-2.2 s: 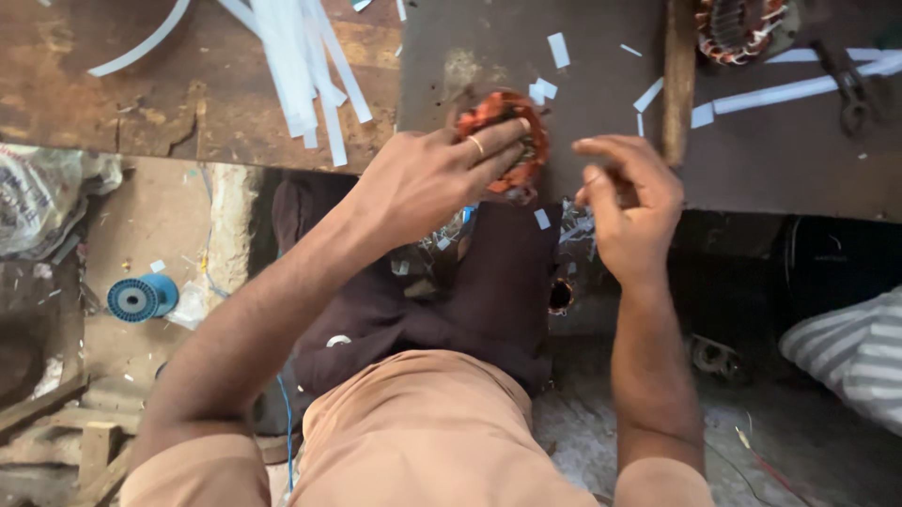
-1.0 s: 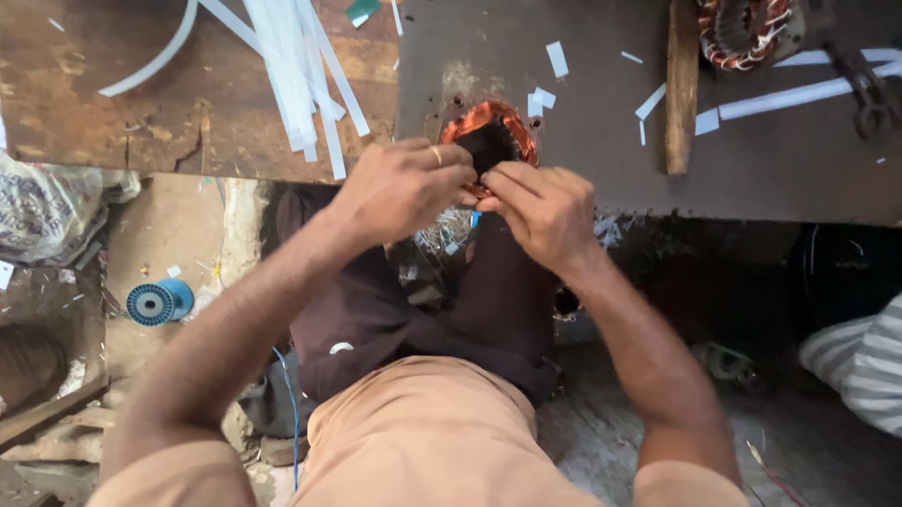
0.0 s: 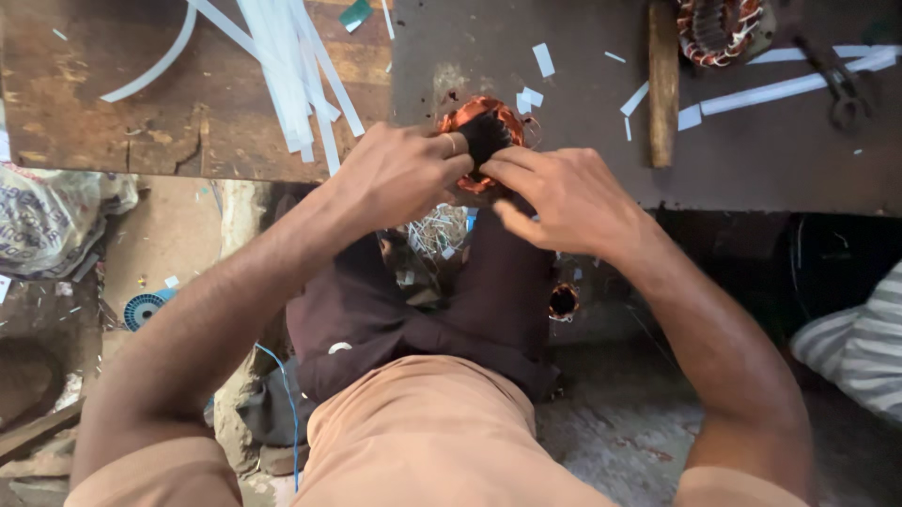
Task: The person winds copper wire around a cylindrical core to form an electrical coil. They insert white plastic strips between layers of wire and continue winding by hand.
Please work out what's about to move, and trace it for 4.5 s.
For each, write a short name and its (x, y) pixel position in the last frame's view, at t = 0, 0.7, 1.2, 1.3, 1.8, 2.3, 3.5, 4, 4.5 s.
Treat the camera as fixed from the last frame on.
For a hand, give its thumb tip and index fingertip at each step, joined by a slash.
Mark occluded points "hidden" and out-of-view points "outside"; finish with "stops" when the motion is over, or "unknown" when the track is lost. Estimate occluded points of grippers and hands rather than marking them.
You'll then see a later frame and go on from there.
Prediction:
left hand: (447, 195)/(457, 164) (460, 196)/(459, 169) (455, 210)/(469, 162) (447, 196)/(475, 156) (463, 195)/(474, 158) (465, 192)/(463, 165) (441, 197)/(458, 159) (461, 195)/(461, 169) (460, 193)/(452, 158)
right hand: (502, 206)/(490, 166) (470, 196)/(485, 172) (519, 183)/(499, 160) (533, 176)/(504, 152) (486, 218)/(494, 150) (476, 194)/(493, 168) (510, 195)/(485, 167) (471, 198)/(484, 172) (470, 215)/(477, 170)

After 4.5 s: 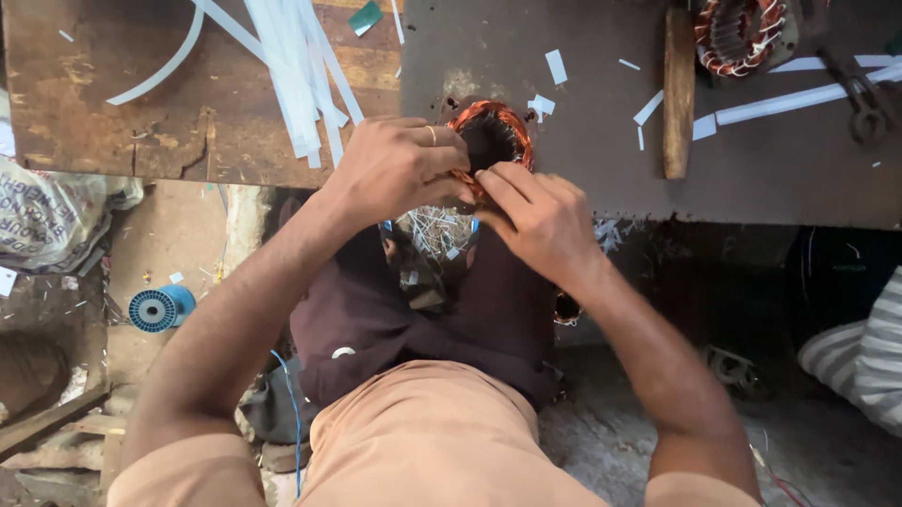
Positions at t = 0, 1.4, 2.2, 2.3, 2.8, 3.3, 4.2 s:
left hand: (466, 199)/(458, 165) (476, 122)/(486, 104) (489, 123)/(490, 94) (486, 119)/(488, 93) (476, 216)/(478, 160) (471, 200)/(463, 175) (476, 201)/(470, 181)
right hand: (475, 221)/(483, 176) (486, 213)/(492, 177) (489, 210)/(494, 176) (489, 211)/(492, 175) (492, 222)/(498, 167) (482, 206)/(491, 174) (487, 204)/(494, 175)

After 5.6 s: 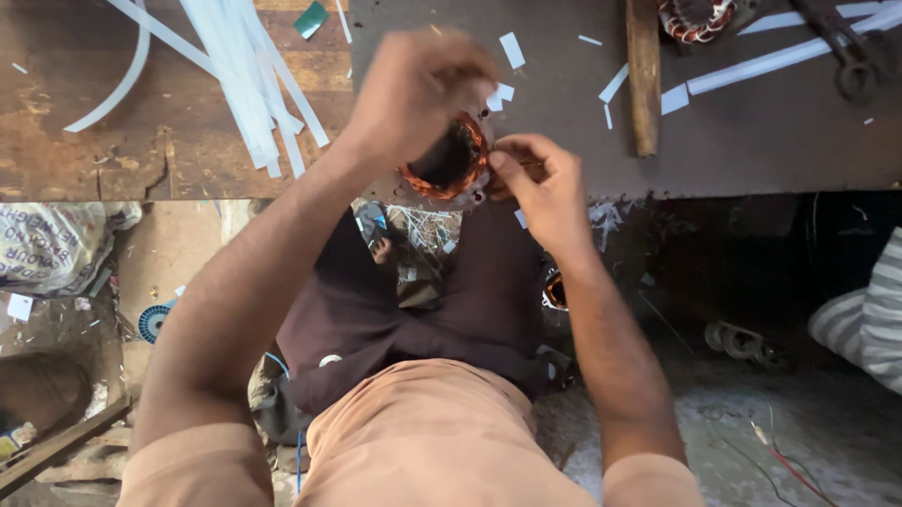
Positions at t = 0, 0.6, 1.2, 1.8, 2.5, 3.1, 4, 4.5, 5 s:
motor stator with copper windings: (444, 154) (439, 155) (413, 145) (423, 152) (423, 152) (423, 152) (426, 132) (428, 138) (424, 140)
left hand: (493, 91)/(494, 77) (479, 81)/(487, 68) (450, 222)/(439, 174) (422, 260)/(411, 236) (419, 275)/(427, 259) (231, 159)/(232, 163) (415, 201)/(430, 154) (421, 202)/(440, 167) (497, 374)/(512, 359)
right hand: (498, 157)/(494, 151) (514, 141)/(511, 116) (610, 141)/(600, 139) (437, 216)/(467, 183) (475, 232)/(475, 210) (592, 175)/(555, 171) (559, 149)/(549, 148) (548, 247)/(544, 246) (513, 189)/(510, 171)

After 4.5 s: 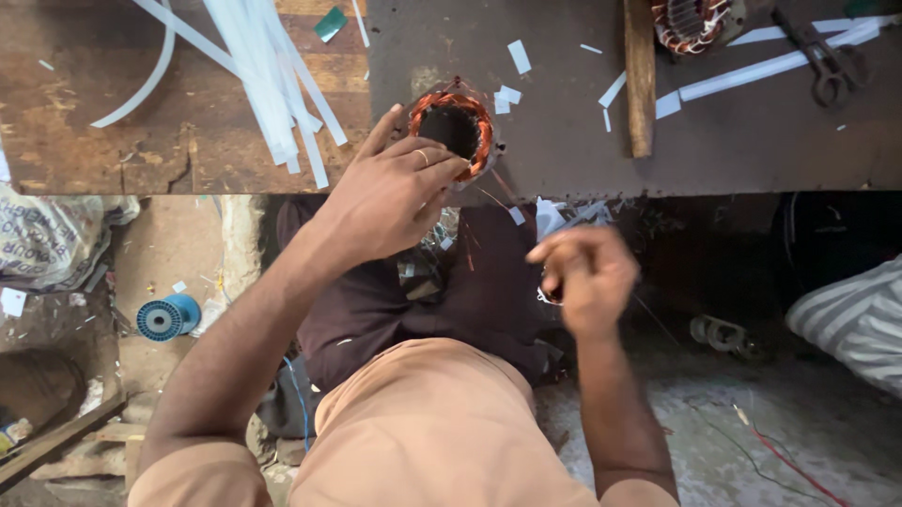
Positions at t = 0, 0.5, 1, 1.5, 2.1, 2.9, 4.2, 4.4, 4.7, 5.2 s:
motor stator with copper windings: (450, 135) (444, 137) (439, 133) (429, 134) stops
left hand: (443, 197)/(462, 163) (519, 359)/(534, 345) (480, 169)/(465, 152) (435, 182)/(447, 143) (441, 178)/(437, 160) (449, 191)/(453, 178) (481, 319)/(493, 310) (436, 223)/(438, 205) (431, 125)/(476, 77) (488, 86)/(490, 74)
right hand: (565, 239)/(561, 239) (530, 185)/(527, 168) (525, 146)/(518, 144) (490, 173)/(482, 171) (545, 140)/(535, 139) (504, 216)/(491, 193) (509, 141)/(503, 140) (468, 120)/(479, 127) (502, 104)/(500, 112) (463, 136)/(468, 129)

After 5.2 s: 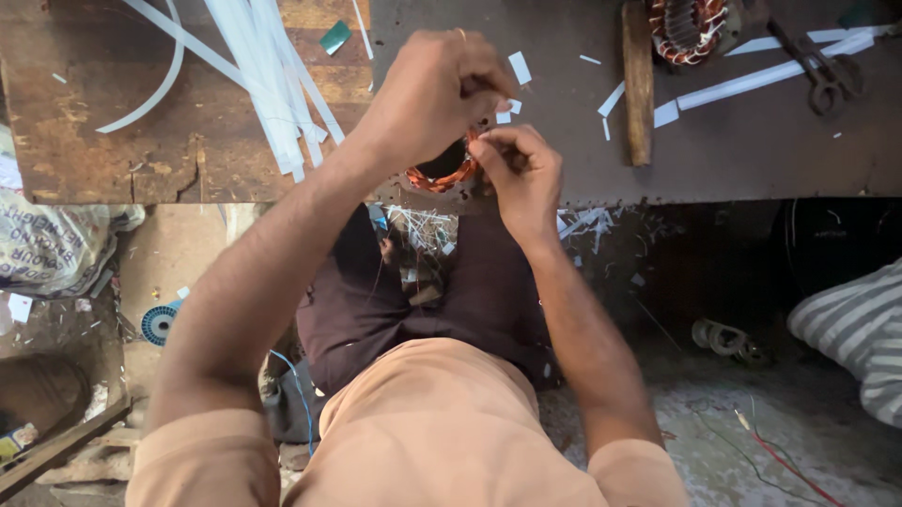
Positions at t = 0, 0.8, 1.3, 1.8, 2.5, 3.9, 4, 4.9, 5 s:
left hand: (501, 99)/(503, 87) (439, 22)/(436, 6) (456, 197)/(497, 143) (438, 204)/(459, 172) (449, 192)/(446, 150) (453, 184)/(447, 164) (433, 195)/(433, 171) (443, 258)/(465, 230) (449, 282)/(461, 266)
right hand: (474, 146)/(479, 139) (508, 180)/(504, 148) (598, 140)/(582, 147) (508, 272)/(494, 271) (494, 202)/(480, 205) (493, 158)/(488, 161) (508, 169)/(509, 167) (536, 234)/(527, 228) (529, 193)/(518, 180)

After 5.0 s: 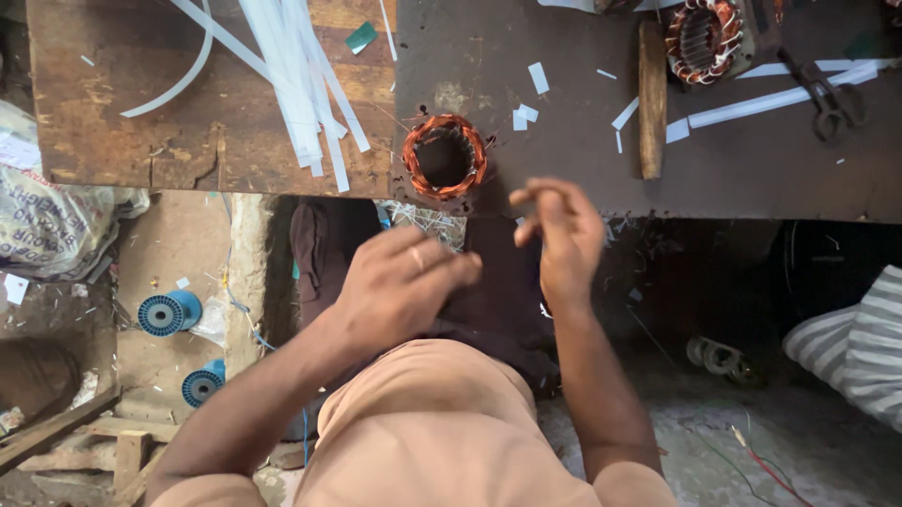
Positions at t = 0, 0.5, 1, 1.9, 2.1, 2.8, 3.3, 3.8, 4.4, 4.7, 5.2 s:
left hand: (463, 282)/(477, 267) (487, 209)/(487, 135) (442, 208)/(466, 160) (474, 208)/(480, 195) (479, 212)/(477, 193) (467, 226)/(478, 196) (465, 439)/(501, 411) (475, 186)/(463, 172) (461, 207)/(459, 178) (469, 198)/(455, 182) (470, 208)/(476, 178)
right hand: (542, 200)/(532, 187) (556, 172)/(543, 172) (549, 169)/(542, 171) (559, 228)/(545, 216) (484, 201)/(474, 194) (494, 282)/(482, 284) (483, 195)/(496, 162) (504, 213)/(498, 207) (494, 213)/(481, 217) (542, 183)/(521, 193) (567, 256)/(548, 263)

